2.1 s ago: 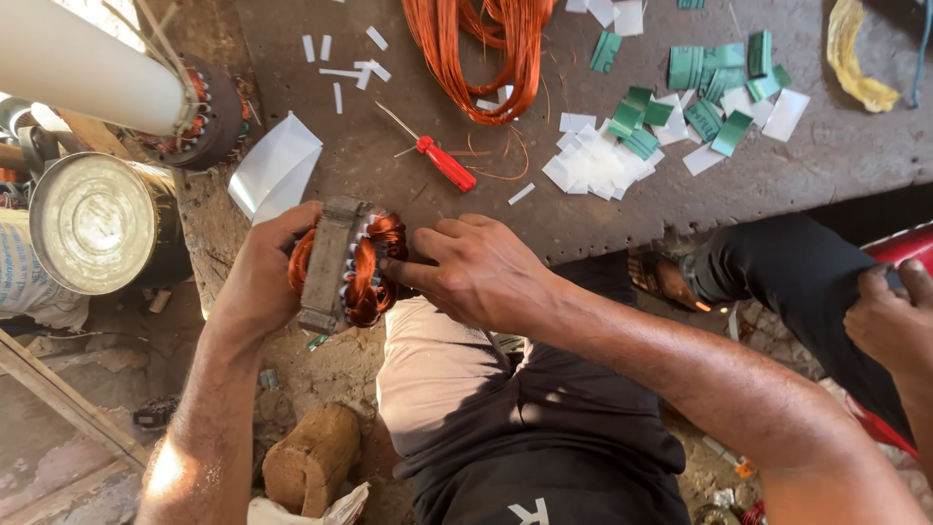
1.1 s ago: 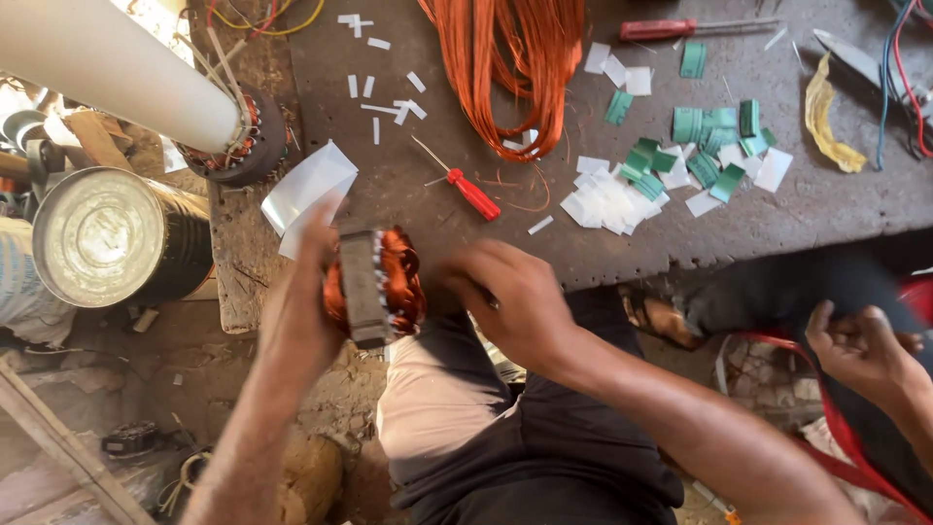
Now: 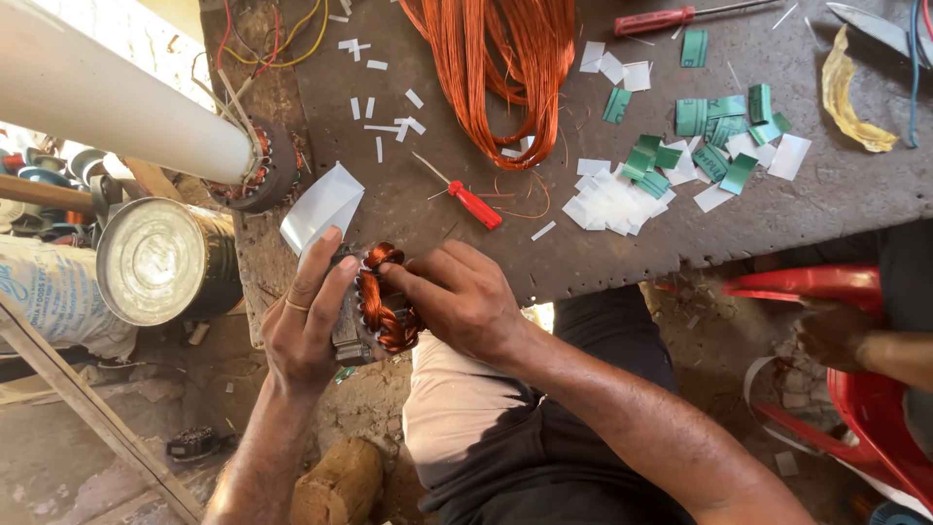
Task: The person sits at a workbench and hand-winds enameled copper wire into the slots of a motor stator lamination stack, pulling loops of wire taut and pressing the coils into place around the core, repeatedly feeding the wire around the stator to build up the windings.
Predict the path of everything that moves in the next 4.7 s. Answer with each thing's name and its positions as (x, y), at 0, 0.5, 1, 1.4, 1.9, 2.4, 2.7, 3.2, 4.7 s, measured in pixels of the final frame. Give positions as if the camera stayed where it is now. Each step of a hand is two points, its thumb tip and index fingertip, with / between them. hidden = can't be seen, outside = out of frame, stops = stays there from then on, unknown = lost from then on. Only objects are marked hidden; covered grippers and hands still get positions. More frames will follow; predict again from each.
motor stator with copper windings: (372, 303) (369, 307) (378, 302) (380, 300) (374, 297) (379, 298) (376, 301) (386, 290) (391, 302)
left hand: (367, 288)/(350, 256) (346, 277)/(353, 257) (345, 285)/(368, 237) (386, 291)/(368, 235) (368, 277)/(356, 238) (379, 270)/(362, 236) (347, 269)/(347, 231) (374, 275)/(383, 216) (389, 295)/(396, 308)
right hand: (406, 286)/(386, 263) (440, 314)/(412, 309) (406, 274)/(397, 199) (409, 269)/(387, 223) (404, 268)/(396, 234) (414, 266)/(426, 220) (454, 278)/(467, 274) (397, 313)/(406, 313) (430, 313)/(433, 300)

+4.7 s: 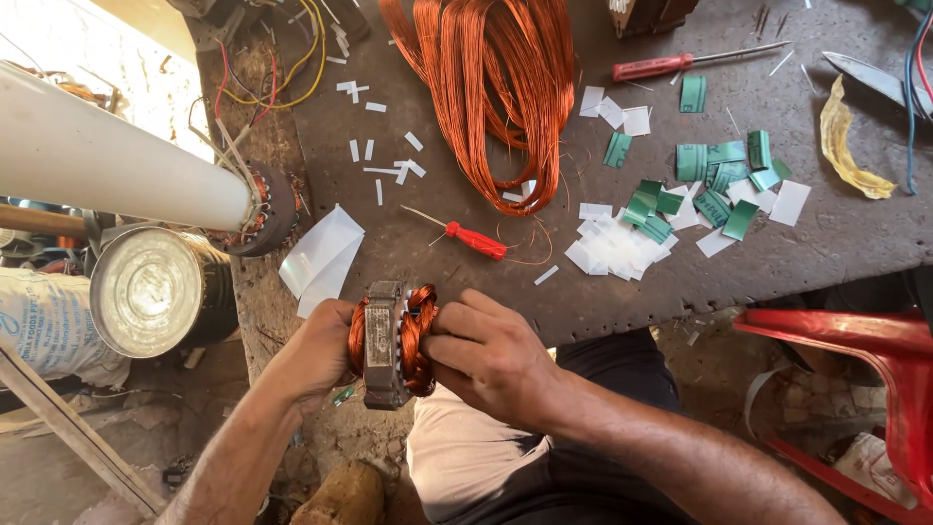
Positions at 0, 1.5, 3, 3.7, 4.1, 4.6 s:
motor stator with copper windings: (391, 344) (392, 343) (393, 366) (395, 362) (390, 355) (385, 351)
left hand: (387, 329)/(396, 343) (388, 326)/(399, 345) (381, 377)/(393, 353) (380, 364)/(385, 340) (385, 343)/(388, 319) (381, 330)/(386, 316)
right hand: (431, 363)/(434, 353) (443, 366)/(439, 336) (439, 357)/(443, 342) (443, 353)/(444, 337) (446, 372)/(433, 351) (443, 387)/(419, 358)

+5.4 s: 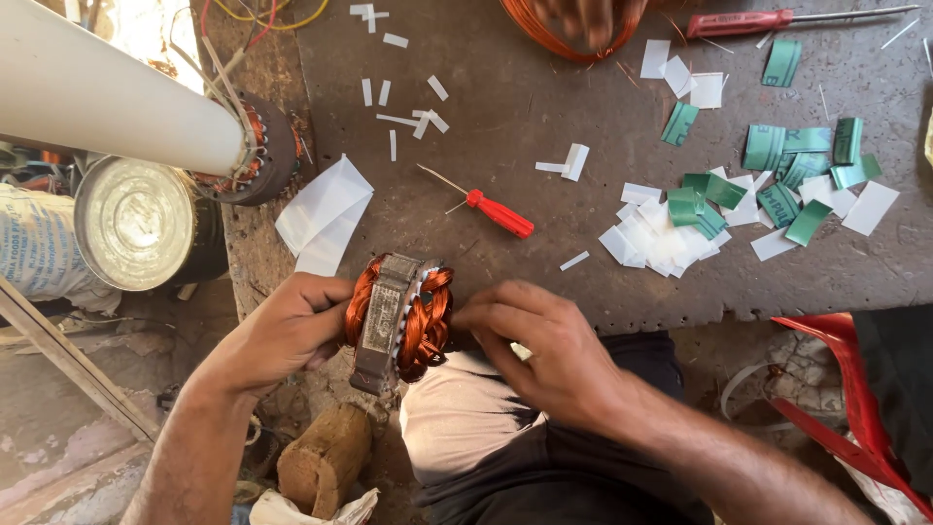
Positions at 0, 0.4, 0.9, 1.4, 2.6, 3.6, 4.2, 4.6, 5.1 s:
left hand: (362, 306)/(380, 321) (399, 317)/(416, 286) (370, 324)/(386, 305) (391, 319)/(404, 291) (385, 303)/(395, 287) (394, 306)/(405, 278) (397, 303)/(409, 280) (397, 300)/(406, 278) (382, 280)/(397, 266)
right hand: (476, 341)/(457, 328) (451, 332)/(474, 326) (439, 345)/(446, 327) (443, 340)/(451, 334) (446, 367)/(428, 344) (448, 367)/(430, 347) (447, 360)/(436, 340) (437, 364)/(429, 344) (599, 308)/(616, 274)

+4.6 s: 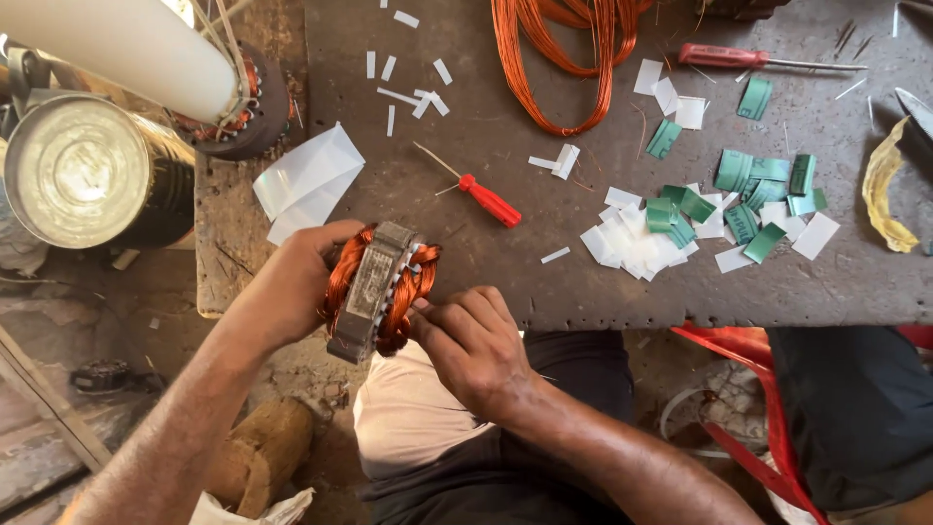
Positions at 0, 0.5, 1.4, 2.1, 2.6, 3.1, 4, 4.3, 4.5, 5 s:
left hand: (378, 273)/(390, 252) (366, 251)/(381, 241) (483, 441)/(493, 427) (240, 355)/(238, 356) (328, 260)/(330, 256) (372, 273)/(379, 248) (374, 274)/(384, 250) (372, 271)/(382, 248) (372, 269)/(383, 243) (371, 261)/(385, 244)
right hand: (415, 336)/(410, 314) (579, 293)/(598, 260) (506, 461)/(511, 440) (425, 308)/(431, 300) (427, 317)/(442, 313) (429, 313)/(442, 307) (433, 306)/(440, 299) (459, 304)/(426, 298) (455, 298)/(427, 294) (456, 277)/(447, 293)

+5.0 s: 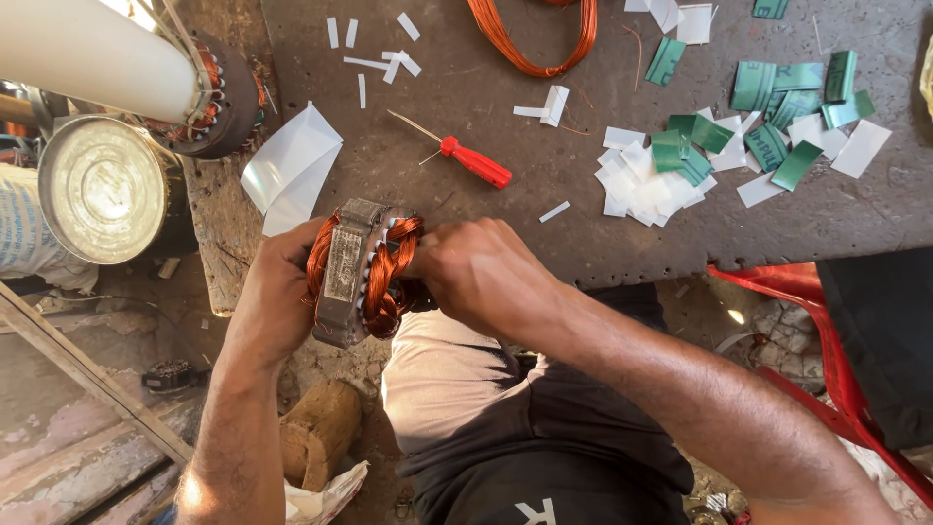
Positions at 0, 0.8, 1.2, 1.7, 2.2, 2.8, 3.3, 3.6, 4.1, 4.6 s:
motor stator with copper windings: (360, 273) (357, 270) (363, 274) (351, 274) (390, 263) (365, 292) (347, 264) (366, 243) (362, 237) (361, 252)
left hand: (350, 251)/(363, 233) (343, 252)/(360, 230) (349, 255)/(366, 235) (316, 193)/(304, 178) (387, 279)/(385, 230) (387, 304)/(406, 238) (353, 252)/(381, 206) (388, 249)/(411, 208) (403, 241)/(419, 209) (405, 244)/(418, 210)
right hand: (438, 259)/(432, 275) (464, 312)/(407, 279) (452, 312)/(398, 278) (445, 299)/(431, 281) (429, 313)/(413, 298) (442, 277)/(429, 228) (431, 316)/(377, 292) (435, 292)/(387, 280) (390, 290)/(383, 271) (420, 292)/(389, 288)

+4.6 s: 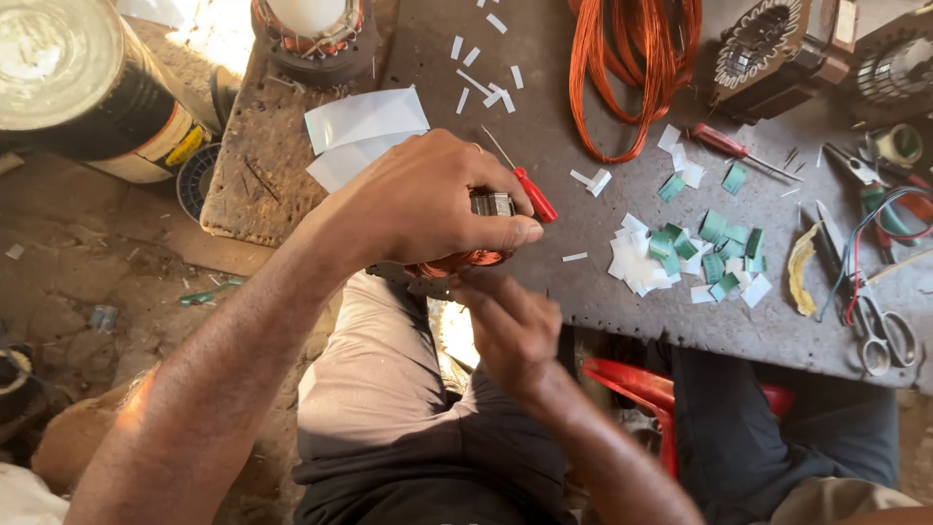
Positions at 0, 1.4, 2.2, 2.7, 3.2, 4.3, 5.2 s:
motor stator with copper windings: (469, 230) (471, 270) (471, 312) (458, 239) (455, 248) (463, 231) (458, 221)
small red-handled screwdriver: (522, 176) (522, 176) (522, 176) (539, 167) (521, 390) hidden (439, 289)
left hand: (528, 238)/(517, 221) (405, 335)/(396, 231) (361, 239)/(397, 216) (450, 215)/(432, 146) (479, 236)/(449, 190) (478, 192)/(474, 162) (472, 151)/(482, 152)
right hand: (463, 289)/(450, 273) (570, 331)/(573, 287) (608, 271)/(526, 225) (540, 189)/(567, 161) (515, 384)/(525, 355) (401, 323)/(423, 331) (394, 371)/(451, 388)

